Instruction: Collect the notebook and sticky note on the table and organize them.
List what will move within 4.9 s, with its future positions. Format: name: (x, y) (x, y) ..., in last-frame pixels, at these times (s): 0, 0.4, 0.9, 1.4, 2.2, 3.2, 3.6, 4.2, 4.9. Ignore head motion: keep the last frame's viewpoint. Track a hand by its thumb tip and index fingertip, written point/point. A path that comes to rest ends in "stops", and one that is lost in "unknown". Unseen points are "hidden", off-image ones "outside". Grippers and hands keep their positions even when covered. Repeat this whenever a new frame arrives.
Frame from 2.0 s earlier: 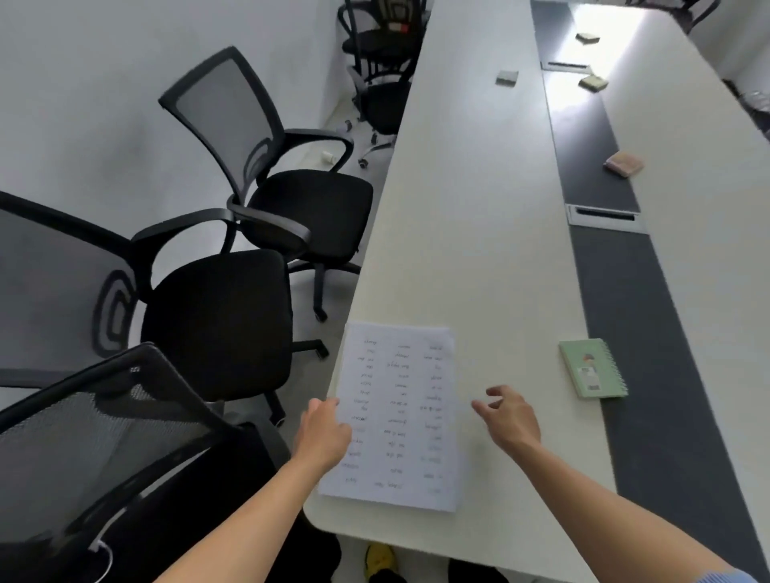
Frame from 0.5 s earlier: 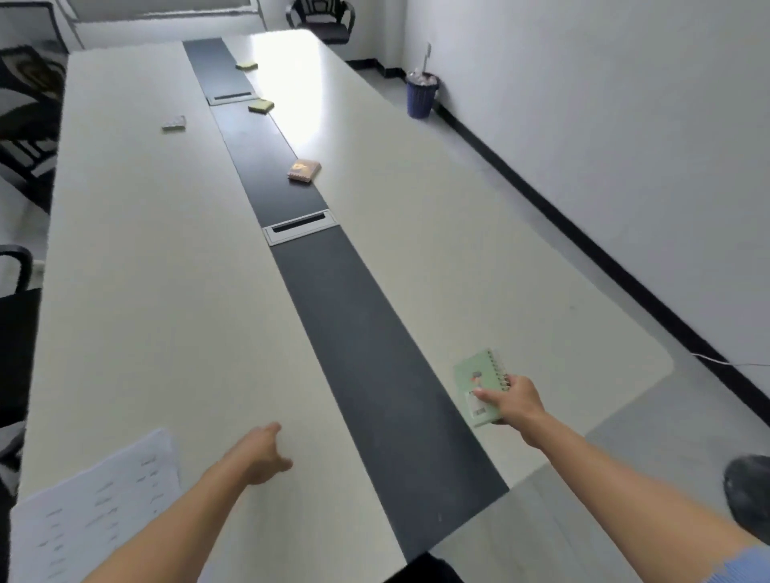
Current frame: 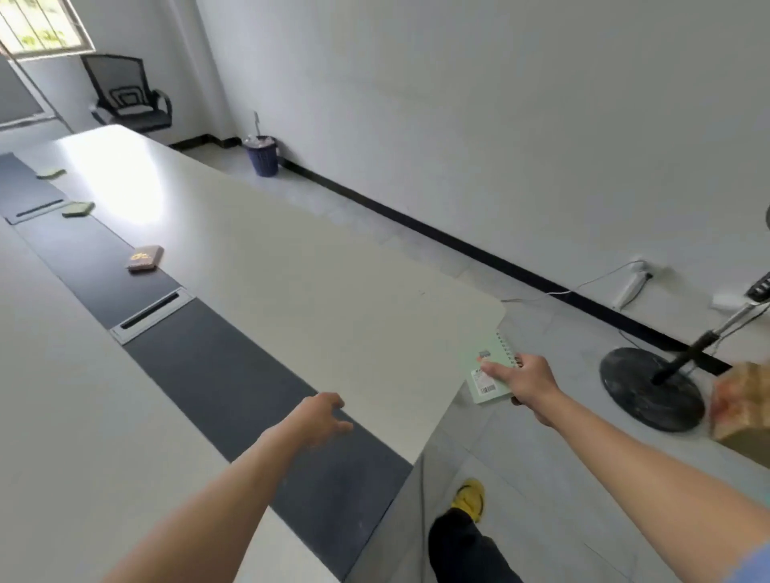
green spiral notebook: (491, 368) (574, 311) (635, 228) (568, 154) (418, 123) (257, 195) (229, 218) (218, 213) (204, 149)
pink cartoon spiral notepad: (144, 258) (144, 258) (144, 258) (144, 258) (144, 258) (144, 258) (144, 263) (167, 269) (190, 185)
left hand: (350, 427)/(340, 406) (478, 324)/(464, 313) (592, 226)/(583, 228) (544, 165)/(539, 164) (413, 137)/(407, 135) (261, 210)/(252, 211) (230, 235)/(232, 238) (225, 230)/(223, 233) (196, 157)/(191, 161)
right hand: (481, 367)/(490, 371) (561, 317)/(568, 321) (629, 249)/(626, 237) (566, 153)/(564, 150) (414, 116)/(412, 123) (225, 183)/(225, 186) (152, 231)/(141, 233) (169, 243)/(164, 243) (179, 148)/(185, 149)

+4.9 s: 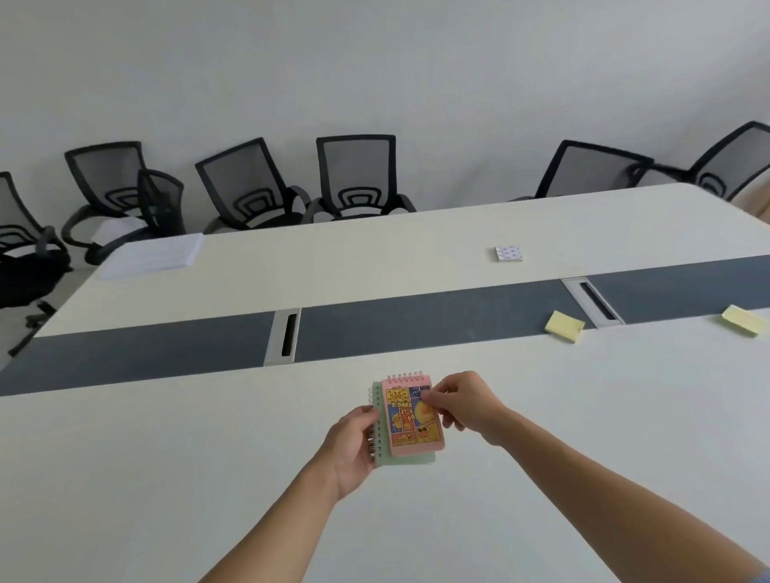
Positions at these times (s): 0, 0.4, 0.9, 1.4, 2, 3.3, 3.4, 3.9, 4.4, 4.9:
green spiral notebook: (383, 433) (494, 397) (540, 373) (519, 349) (528, 335) (499, 338) (505, 343) (572, 351) (711, 368) outside
pink cartoon spiral notepad: (411, 415) (509, 392) (547, 370) (526, 349) (520, 326) (481, 316) (499, 351) (561, 356) (686, 324) (743, 341)
yellow sticky note pad: (564, 326) (564, 326) (564, 326) (567, 328) (547, 312) (493, 323) (499, 326) (555, 326) (700, 320) (764, 336)
white patterned notepad: (508, 254) (508, 254) (508, 254) (508, 254) (508, 254) (525, 284) (539, 296) (598, 310) (708, 343) outside
left hand: (378, 413)/(394, 409) (493, 373)/(501, 382) (537, 352)/(553, 353) (529, 331)/(526, 326) (521, 306)/(528, 312) (488, 314)/(485, 319) (494, 316)/(489, 320) (550, 303)/(562, 316) (699, 309)/(695, 332) outside/(757, 348)
right hand: (425, 395)/(429, 409) (536, 374)/(536, 381) (590, 335)/(593, 339) (568, 336)/(584, 331) (561, 305)/(564, 322) (519, 293)/(538, 279) (535, 304)/(550, 290) (611, 306)/(600, 302) (736, 318)/(740, 318) outside

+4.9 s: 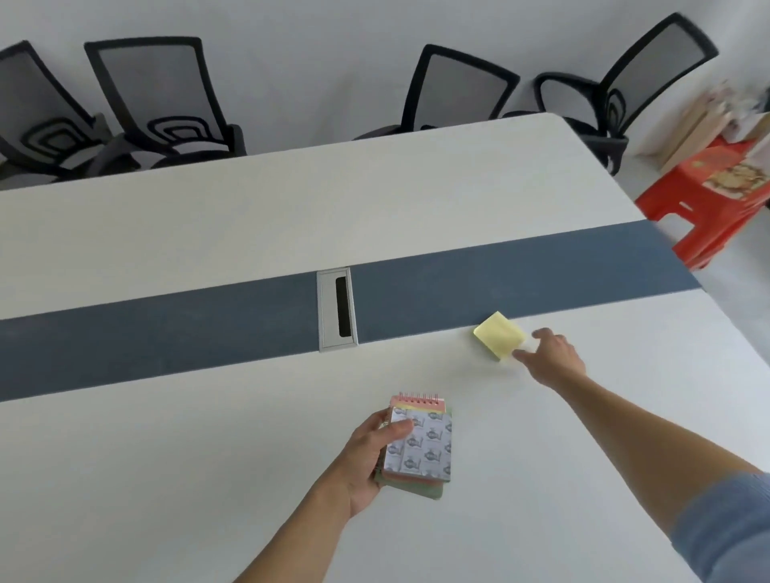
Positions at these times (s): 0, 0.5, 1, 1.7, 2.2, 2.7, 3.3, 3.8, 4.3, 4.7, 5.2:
green spiral notebook: (413, 487) (390, 466) (302, 504) outside outside hidden hidden hidden outside outside outside
pink cartoon spiral notepad: (417, 400) (380, 388) (270, 417) outside outside hidden hidden hidden outside outside outside
yellow sticky note pad: (419, 408) (382, 393) hidden hidden hidden hidden hidden hidden hidden hidden hidden
white patterned notepad: (419, 444) (389, 423) (282, 475) outside hidden hidden hidden hidden outside outside outside
yellow sticky note pad: (499, 335) (484, 343) (320, 415) outside outside hidden hidden hidden outside outside outside
left hand: (415, 433)/(415, 419) (386, 415)/(380, 405) (271, 434)/(298, 425) outside unknown
right hand: (515, 351)/(537, 335) (484, 356)/(507, 338) (317, 400)/(303, 396) outside outside unknown

